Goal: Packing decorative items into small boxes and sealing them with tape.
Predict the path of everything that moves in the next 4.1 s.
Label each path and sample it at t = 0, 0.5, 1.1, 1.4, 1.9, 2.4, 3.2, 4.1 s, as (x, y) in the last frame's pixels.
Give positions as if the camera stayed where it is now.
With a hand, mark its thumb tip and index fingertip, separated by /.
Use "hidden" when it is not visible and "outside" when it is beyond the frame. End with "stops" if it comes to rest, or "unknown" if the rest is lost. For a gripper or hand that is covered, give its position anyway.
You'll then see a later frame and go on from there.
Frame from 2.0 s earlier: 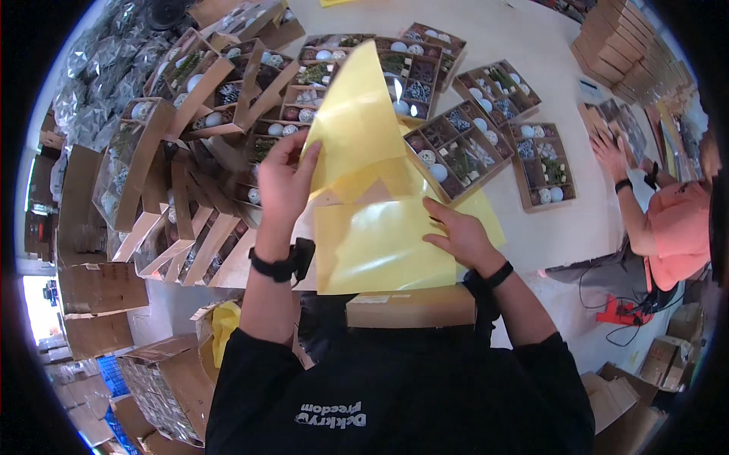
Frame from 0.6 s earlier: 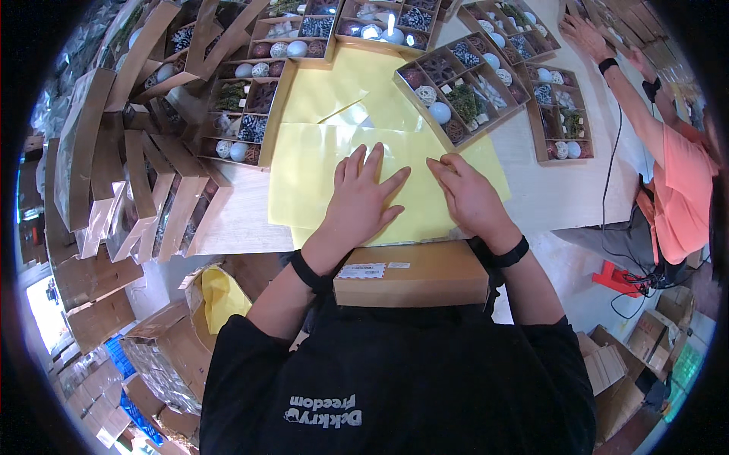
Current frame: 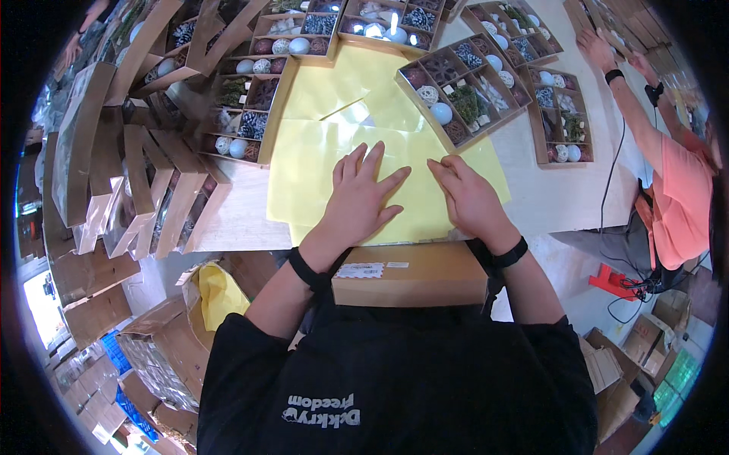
brown cardboard box: (410, 276) (410, 276) (410, 276) (410, 276) (410, 276) (418, 273) (421, 260) (431, 260)
yellow utility knife: hidden hidden hidden (474, 149) (501, 221) (497, 278) (459, 240) (489, 216)
left hand: (395, 208)/(410, 169) (397, 209)/(413, 170) (393, 209)/(409, 171) (398, 192)/(392, 158) (396, 208)/(403, 213) (400, 318)/(410, 267) (432, 280)/(406, 249) (423, 283)/(431, 244)
right hand: (451, 188)/(433, 163) (453, 190)/(433, 163) (443, 179)/(431, 155) (488, 179)/(474, 140) (486, 234)/(478, 190) (456, 294)/(463, 285) (446, 251)/(453, 242) (465, 227)/(487, 213)

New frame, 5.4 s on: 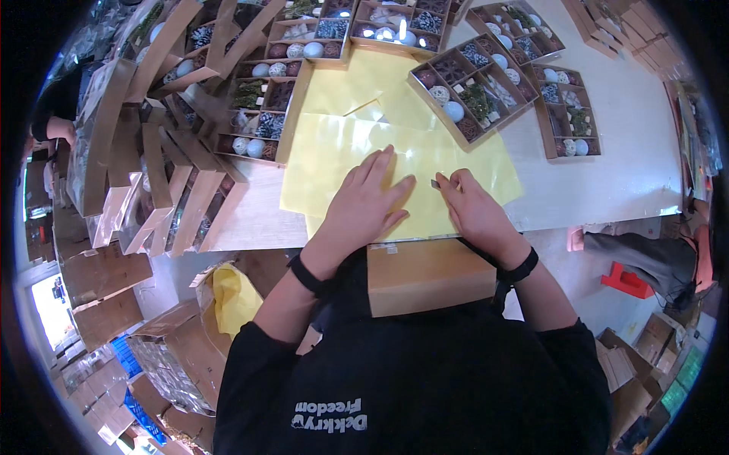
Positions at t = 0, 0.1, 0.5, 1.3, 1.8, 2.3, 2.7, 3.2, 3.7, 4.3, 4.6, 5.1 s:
brown cardboard box: (431, 278) (431, 278) (431, 278) (431, 278) (441, 268) (441, 268) (444, 267) (434, 268) (412, 271) stops
yellow utility knife: (442, 185) (444, 189) (450, 190) (519, 211) (505, 270) (489, 253) (489, 235) (460, 199) (450, 210) (451, 208) (463, 200) (452, 201)
left hand: (399, 212)/(411, 178) (405, 212)/(411, 177) (406, 210)/(412, 175) (416, 189)/(418, 190) (435, 301)/(440, 262) (444, 296)/(445, 254) (441, 293)/(444, 275) (441, 291)/(453, 254) (337, 275)/(355, 246) (402, 221)/(412, 204) stops
right hand: (450, 202)/(438, 179) (455, 205)/(443, 185) (456, 205)/(435, 180) (490, 219)/(483, 196) (474, 294)/(477, 281) (465, 264)/(469, 251) (460, 256)/(467, 248) (458, 205)/(452, 201) (448, 217)/(442, 201) (459, 219)/(453, 202) (465, 210)/(462, 202) (467, 213)/(453, 199)

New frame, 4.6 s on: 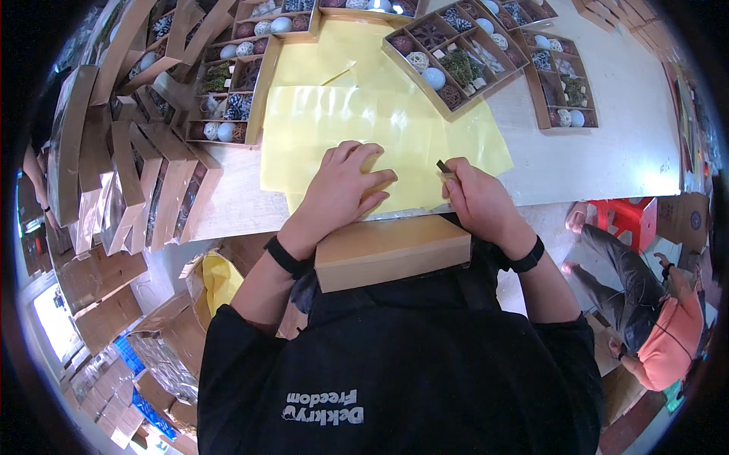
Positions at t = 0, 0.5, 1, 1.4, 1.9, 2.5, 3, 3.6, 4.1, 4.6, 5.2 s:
yellow utility knife: (448, 172) (436, 174) (443, 171) (444, 170) (500, 152) (470, 169) (519, 173) (495, 196) (425, 148) (436, 147) (433, 152)
left hand: (382, 195)/(392, 177) (383, 196)/(392, 177) (383, 203)/(400, 182) (382, 202)/(401, 182) (395, 204)/(400, 174) (402, 199)/(397, 209) (366, 204)/(364, 174) (359, 193)/(366, 161) (362, 187)/(376, 159) (366, 180)/(375, 149) (372, 187)/(392, 160)
right hand: (450, 183)/(447, 174) (453, 186)/(437, 171) (458, 185)/(433, 169) (453, 182)/(426, 167) (485, 161)/(462, 132) (471, 176)/(457, 151) (522, 182)/(522, 171) (494, 205)/(499, 189) (430, 160)/(429, 145) (435, 154)/(440, 139) (437, 159)/(439, 146)

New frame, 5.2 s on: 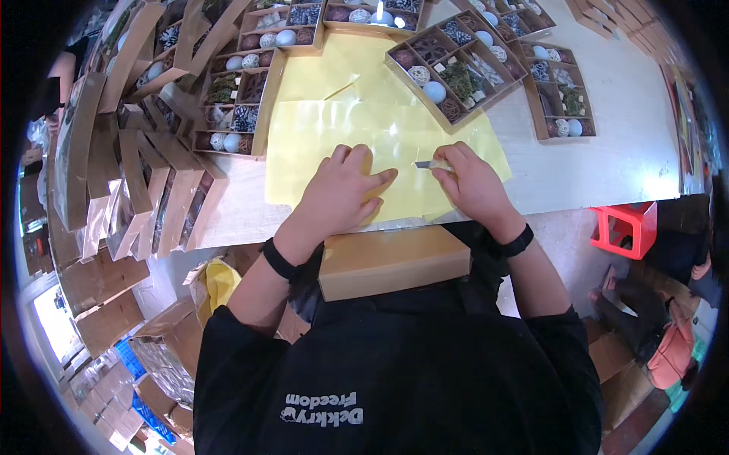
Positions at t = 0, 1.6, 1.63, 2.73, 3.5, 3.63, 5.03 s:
yellow utility knife: (434, 165) (427, 158) (427, 157) (428, 154) (415, 171) (413, 170) (431, 172)
right hand: (437, 171)/(440, 159) (438, 163)/(424, 151) (438, 162)/(424, 150) (438, 161)/(432, 148) (419, 184)/(421, 163) (416, 183)/(414, 151) (430, 179)/(438, 171)

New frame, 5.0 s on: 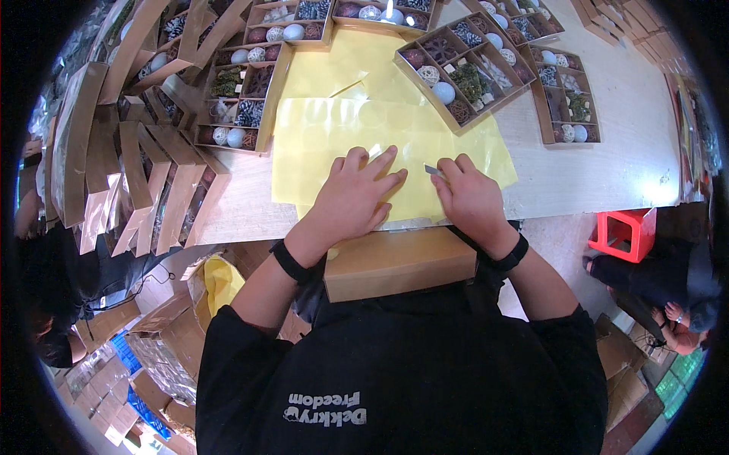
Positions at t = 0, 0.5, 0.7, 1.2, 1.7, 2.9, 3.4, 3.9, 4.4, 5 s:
yellow utility knife: (437, 173) (438, 172) (438, 169) (426, 164) (427, 167) (431, 162) (418, 152) (437, 128) (451, 160) (439, 141)
left hand: (382, 206)/(404, 173) (382, 206)/(402, 174) (382, 206)/(403, 172) (382, 204)/(402, 170) (382, 201)/(398, 165) (383, 200)/(398, 165) (384, 204)/(405, 159) (387, 207)/(400, 161) (388, 191)/(400, 150) (393, 193)/(402, 153)
right hand: (436, 180)/(444, 172) (432, 177)/(440, 165) (435, 178)/(438, 158) (436, 174)/(429, 158) (431, 175)/(428, 153) (436, 168)/(430, 150) (426, 155)/(426, 145) (428, 137)/(434, 134) (442, 166)/(448, 149) (424, 151)/(428, 150)

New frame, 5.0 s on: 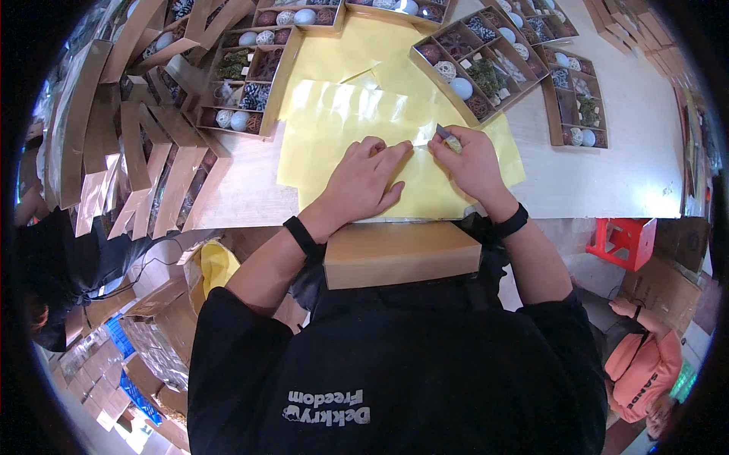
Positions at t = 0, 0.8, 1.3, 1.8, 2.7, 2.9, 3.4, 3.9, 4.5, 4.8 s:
yellow utility knife: (448, 136) (506, 130) (571, 246) (560, 243) (460, 160) (461, 162) (455, 147) (484, 223) (450, 231) (441, 224)
left hand: (398, 186)/(410, 146) (403, 189)/(416, 149) (400, 173)/(400, 146) (417, 152)/(409, 141) (397, 128)/(394, 130) (399, 126)/(399, 128) (414, 182)/(422, 175) (394, 305)/(405, 257) (402, 274)/(393, 237) (397, 270)/(410, 249)
right hand: (432, 145)/(436, 145) (491, 128)/(492, 128) (560, 250)/(570, 254) (555, 244)/(562, 244) (452, 160)/(454, 162) (447, 160)/(441, 159) (446, 147)/(441, 168) (455, 242)/(455, 239) (429, 248)/(432, 241) (424, 237)/(432, 232)

